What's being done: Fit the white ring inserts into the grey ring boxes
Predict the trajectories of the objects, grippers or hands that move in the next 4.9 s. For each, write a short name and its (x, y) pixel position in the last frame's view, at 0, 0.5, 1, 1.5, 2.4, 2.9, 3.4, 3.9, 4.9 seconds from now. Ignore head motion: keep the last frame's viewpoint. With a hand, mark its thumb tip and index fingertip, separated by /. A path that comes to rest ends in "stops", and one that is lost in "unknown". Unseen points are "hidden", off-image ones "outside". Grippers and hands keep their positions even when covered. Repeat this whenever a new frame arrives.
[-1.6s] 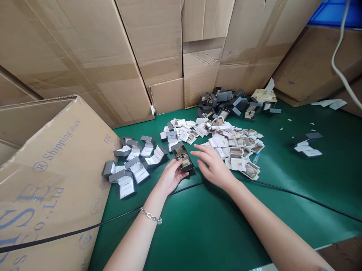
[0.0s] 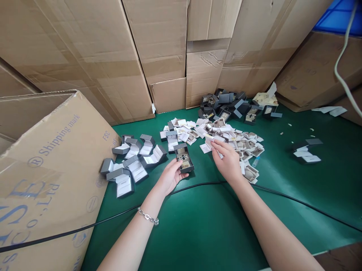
flat white lid liner: (212, 142) (197, 153) (195, 157) (190, 159) (187, 159) (186, 159) (184, 161) stops
left hand: (183, 161)/(185, 158) (183, 161)/(186, 158) (183, 161)/(186, 157) (185, 162)/(189, 157) (187, 162)/(190, 161) (188, 163)/(190, 161) (188, 165)/(188, 160) stops
right hand: (214, 148)/(208, 144) (202, 155)/(200, 149) (200, 157)/(198, 150) (199, 162)/(193, 164) (194, 169)/(184, 164) (193, 170)/(182, 165) (189, 174)/(180, 167) (191, 172)/(181, 167) (188, 175)/(183, 168)

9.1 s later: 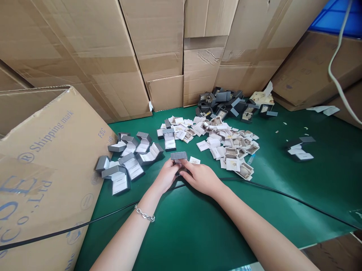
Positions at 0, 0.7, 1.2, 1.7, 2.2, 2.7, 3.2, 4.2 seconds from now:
flat white lid liner: hidden hidden hidden hidden (172, 155) (175, 156) (180, 156) (182, 157)
flat white insert card: (195, 160) (195, 160) (195, 160) (195, 160) (192, 165) (193, 164) (193, 153) (190, 163)
left hand: (184, 163)/(184, 160) (185, 167)/(185, 165) (183, 169)/(181, 167) (182, 164)/(181, 162) (177, 158)/(174, 153) (176, 157)/(176, 153) (179, 157)/(182, 154) (182, 158)/(181, 152)
right hand: (183, 172)/(178, 159) (183, 176)/(180, 170) (182, 178)/(182, 174) (187, 169)/(183, 170) (190, 165)/(188, 162) (193, 164)/(187, 158) (197, 156)/(189, 155) (190, 160)/(191, 158)

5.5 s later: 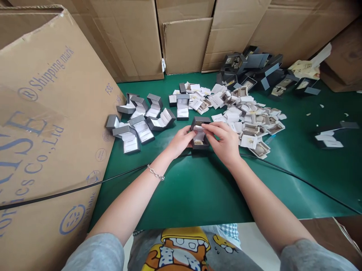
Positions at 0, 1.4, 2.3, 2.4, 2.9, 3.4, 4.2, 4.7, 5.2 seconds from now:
grey hinged ring box: (201, 135) (194, 137) (191, 131) (192, 133) (193, 142) (191, 142) (189, 136) (192, 135) (197, 138)
flat white insert card: (199, 129) (196, 135) (192, 131) (192, 132) (194, 145) (193, 144) (190, 139) (194, 136) hidden
white ring cushion insert: hidden hidden (244, 126) (243, 126) (219, 122) (205, 130) (200, 135) (216, 122) (202, 130)
left hand: (198, 130)/(200, 129) (197, 126)/(198, 125) (193, 127)/(195, 124) (193, 127)/(195, 123) (204, 133)/(203, 135) (200, 133)/(201, 132) (194, 127)/(197, 128) (192, 126)/(192, 122) (196, 129)/(186, 128)
right hand: (208, 130)/(201, 126) (209, 134)/(194, 126) (238, 128)/(241, 119) (240, 126)/(240, 120) (219, 125)/(215, 117) (210, 127)/(204, 119) (200, 141)/(193, 126) (210, 128)/(215, 112) (198, 136)/(201, 124)

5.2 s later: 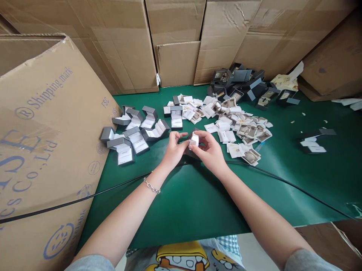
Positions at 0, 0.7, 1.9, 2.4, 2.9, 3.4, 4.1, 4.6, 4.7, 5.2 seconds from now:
grey hinged ring box: (190, 148) (191, 147) (190, 149) (190, 148) (191, 147) (192, 147) (196, 142) stops
left hand: (189, 140)/(180, 139) (186, 138)/(194, 138) (188, 137)/(195, 137) (187, 136)/(194, 137) (188, 149)/(195, 137) (198, 156)/(198, 136) (196, 154)/(191, 130) (198, 155)/(191, 131) stops
right hand: (190, 146)/(193, 135) (191, 146)/(192, 135) (187, 149)/(185, 136) (191, 149)/(185, 135) (192, 146)/(190, 134) (193, 144)/(192, 133) (191, 149)/(186, 138) (194, 151)/(187, 142) stops

